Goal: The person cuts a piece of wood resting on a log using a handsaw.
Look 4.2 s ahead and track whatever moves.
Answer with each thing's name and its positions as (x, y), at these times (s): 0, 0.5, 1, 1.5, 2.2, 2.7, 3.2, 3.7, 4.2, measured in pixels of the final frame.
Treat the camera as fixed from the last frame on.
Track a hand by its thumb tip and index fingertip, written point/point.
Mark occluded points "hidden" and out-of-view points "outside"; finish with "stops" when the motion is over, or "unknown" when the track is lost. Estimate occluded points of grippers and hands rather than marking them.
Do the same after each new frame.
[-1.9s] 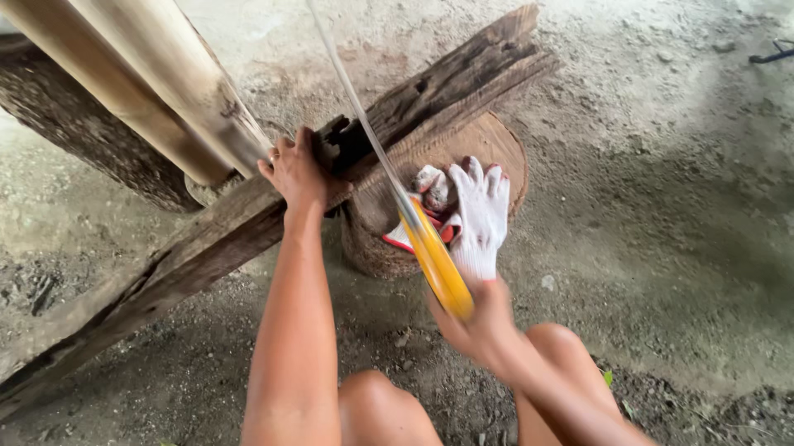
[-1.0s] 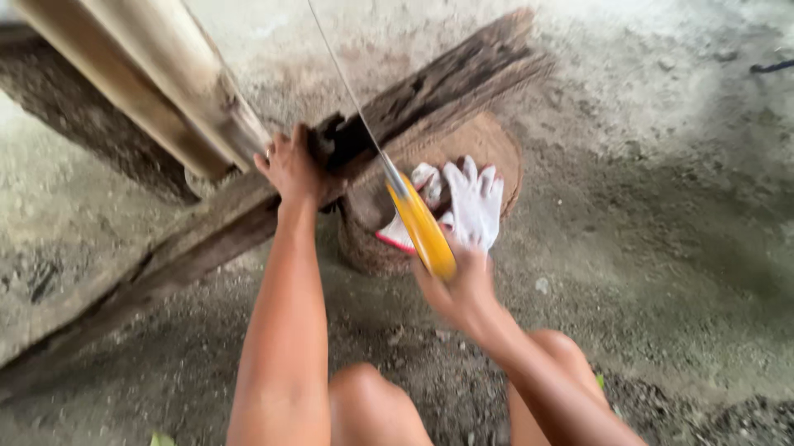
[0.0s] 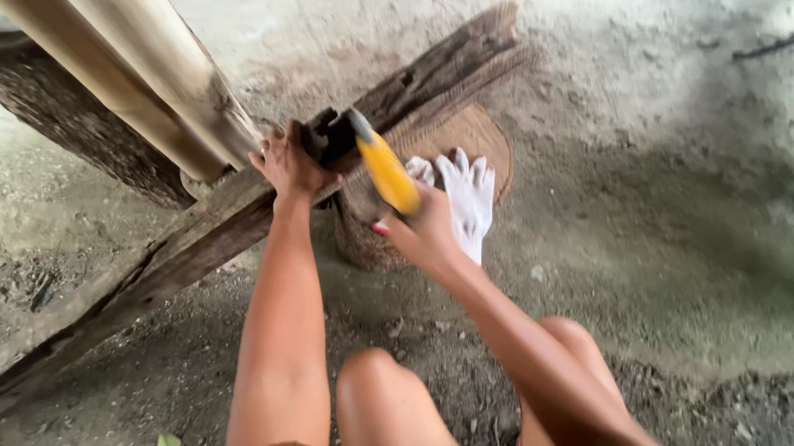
handsaw with yellow handle: (361, 128) (421, 225) (433, 243) (340, 104) (348, 130) (494, 106) (571, 120) (549, 136) (442, 213)
long weathered wooden beam: (248, 208) (254, 215) (259, 207) (248, 209) (251, 217) (246, 219) (256, 231) (269, 249) (271, 249)
left hand: (336, 180)/(301, 136) (337, 180)/(301, 131) (317, 160)/(301, 126) (345, 184)/(298, 132) (343, 186)/(302, 138) (349, 184)/(297, 139) (329, 206)/(316, 172) (362, 236)/(331, 190) (373, 236)/(333, 188)
right hand: (403, 233)/(410, 229) (432, 275)/(438, 254) (422, 268)/(427, 258) (357, 175)/(360, 153) (375, 202)/(382, 202) (492, 191)/(504, 182) (564, 203)/(579, 201) (574, 242)/(582, 237) (495, 298)/(500, 298)

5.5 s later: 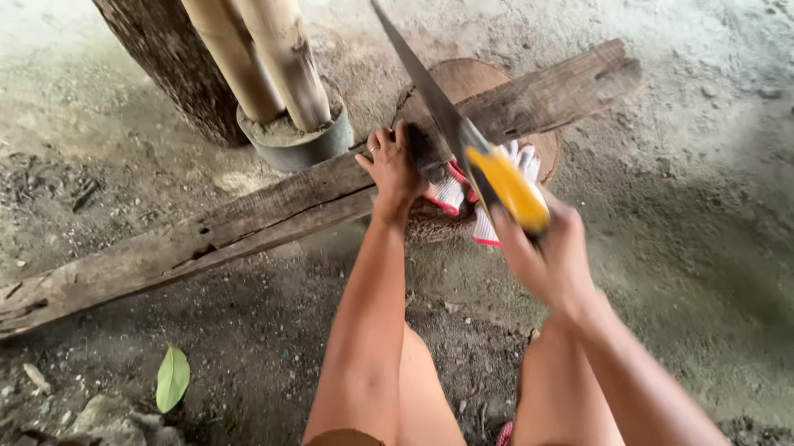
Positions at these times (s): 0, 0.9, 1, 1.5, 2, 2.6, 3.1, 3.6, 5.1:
handsaw with yellow handle: (466, 136) (441, 115) (434, 104) (459, 133) (485, 195) (454, 131) (434, 103) (437, 103) (477, 164)
long weathered wooden beam: (325, 198) (325, 197) (323, 200) (327, 192) (330, 192) (332, 191) (332, 202) (334, 198) (312, 180)
left hand: (420, 187)/(399, 129) (420, 192)/(397, 124) (422, 196)/(400, 128) (425, 196)/(402, 128) (425, 195)/(403, 125) (424, 194)/(401, 124) (431, 204)/(403, 130) (431, 203)/(401, 131) (418, 172)/(380, 110)
right hand: (494, 212)/(491, 198) (476, 200)/(477, 183) (463, 183)/(467, 173) (490, 223)/(490, 194) (508, 269)/(510, 241) (481, 208)/(483, 198) (464, 184)/(466, 172) (469, 192)/(478, 194) (502, 224)/(501, 206)

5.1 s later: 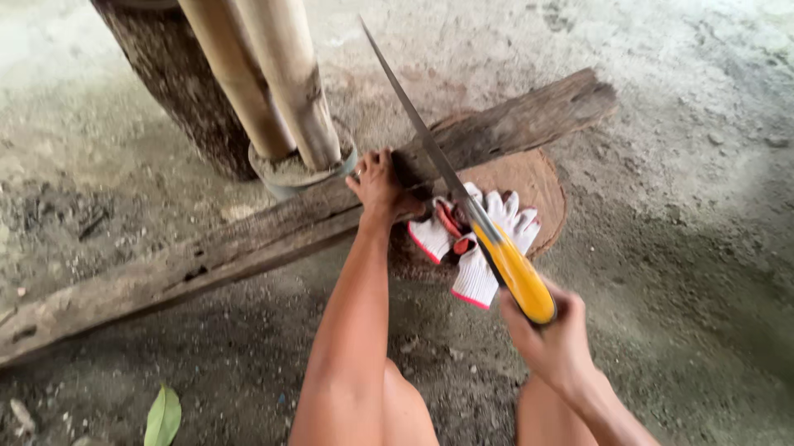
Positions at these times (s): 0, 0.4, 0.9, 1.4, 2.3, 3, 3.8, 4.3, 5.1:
handsaw with yellow handle: (474, 213) (471, 217) (481, 216) (475, 196) (459, 175) (475, 185) (491, 156) (474, 164) (491, 197)
long weathered wooden beam: (313, 221) (311, 223) (314, 213) (319, 213) (321, 230) (359, 235) (361, 219) (356, 213) (360, 209)
left hand: (419, 212)/(383, 151) (418, 210)/(382, 149) (415, 210)/(382, 147) (420, 206)/(389, 153) (426, 215)/(388, 155) (556, 286)/(502, 243) (520, 212)/(482, 168) (496, 198)/(459, 156) (504, 229)/(472, 189)
right hand: (499, 275)/(499, 255) (494, 265)/(510, 253) (505, 281)/(503, 257) (496, 263)/(502, 254) (483, 245)/(486, 230) (510, 283)/(507, 231) (495, 133)/(501, 110) (497, 124)/(503, 104) (498, 128)/(503, 103)

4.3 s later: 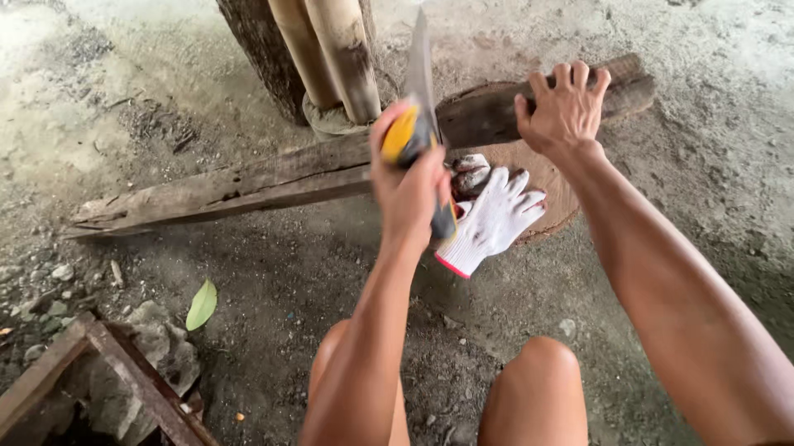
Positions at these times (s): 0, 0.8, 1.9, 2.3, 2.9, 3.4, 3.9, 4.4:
handsaw with yellow handle: (423, 121) (428, 156) (417, 153) (412, 156) (409, 106) (419, 135) (410, 107) (420, 122)
left hand: (440, 160)/(410, 112) (435, 189)/(410, 144) (440, 216)/(414, 175) (432, 219)/(406, 178) (431, 155)/(406, 114) (451, 201)/(427, 164) (442, 165)/(415, 129) (451, 182)/(432, 146)
right hand: (518, 97)/(535, 77) (520, 102)/(536, 75) (511, 99)/(529, 82) stops

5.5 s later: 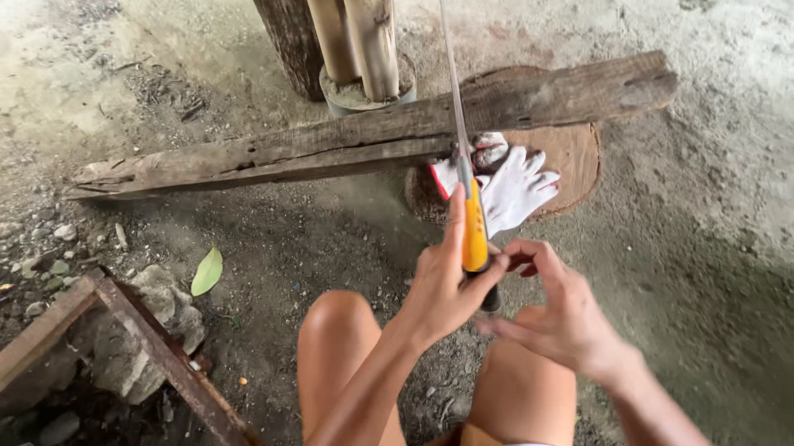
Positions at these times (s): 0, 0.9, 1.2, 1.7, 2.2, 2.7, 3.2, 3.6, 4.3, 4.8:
handsaw with yellow handle: (465, 167) (487, 185) (501, 167) (507, 176) (502, 178) (501, 173) (504, 175) (501, 168) (471, 145) (450, 162)
long weathered wooden beam: (378, 138) (349, 155) (355, 153) (356, 157) (358, 155) (355, 152) (358, 142) (346, 138) (351, 126) (352, 129)
left hand: (506, 261)/(458, 181) (399, 182)/(407, 114) (403, 177)/(400, 116) (391, 170)/(392, 120) (392, 168)/(394, 125) (396, 168)/(395, 122) (399, 167)/(408, 118) (386, 145)/(411, 100) (403, 138)/(404, 92) (406, 135)/(408, 90)
right hand: (490, 336)/(498, 261) (482, 275)/(490, 279) (486, 249)/(492, 257) (502, 262)/(508, 264) (506, 261)/(512, 265) (505, 260)/(508, 262) (502, 263)/(509, 263) (492, 255)/(499, 262) (463, 221)/(472, 226) (432, 232)/(451, 226)

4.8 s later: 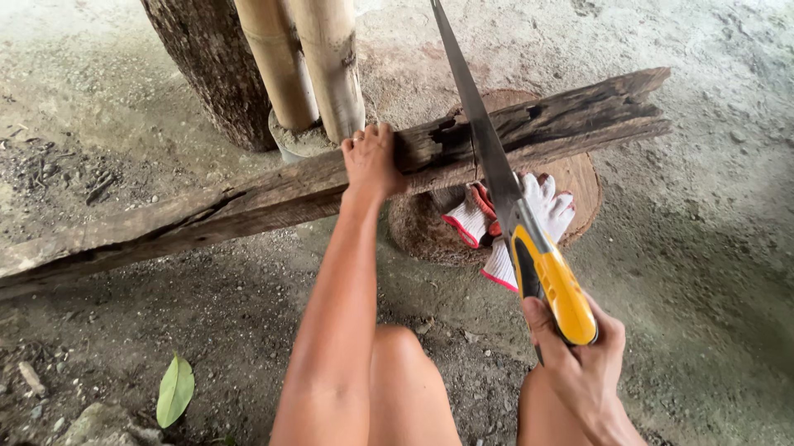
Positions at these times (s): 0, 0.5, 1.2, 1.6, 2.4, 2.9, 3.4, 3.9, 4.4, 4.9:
handsaw with yellow handle: (519, 217) (479, 128) (479, 103) (476, 119) (495, 210) (515, 270) (497, 211) (506, 219) (487, 196) (491, 207)
left hand: (399, 179)/(393, 130) (427, 183)/(399, 128) (424, 180)/(398, 129) (423, 181)/(398, 126) (413, 150)/(407, 125) (401, 161)/(408, 127) (435, 176)/(410, 133) (412, 164)/(399, 131) (420, 179)/(401, 125) (406, 174)/(389, 127)
right hand: (529, 300)/(537, 285) (486, 195)/(488, 191) (494, 164)/(487, 162) (478, 193)/(483, 206) (495, 312)/(502, 313) (524, 376)/(530, 363) (495, 283)/(497, 252) (500, 310)/(503, 306) (479, 270)/(491, 235) (486, 282)/(487, 272)

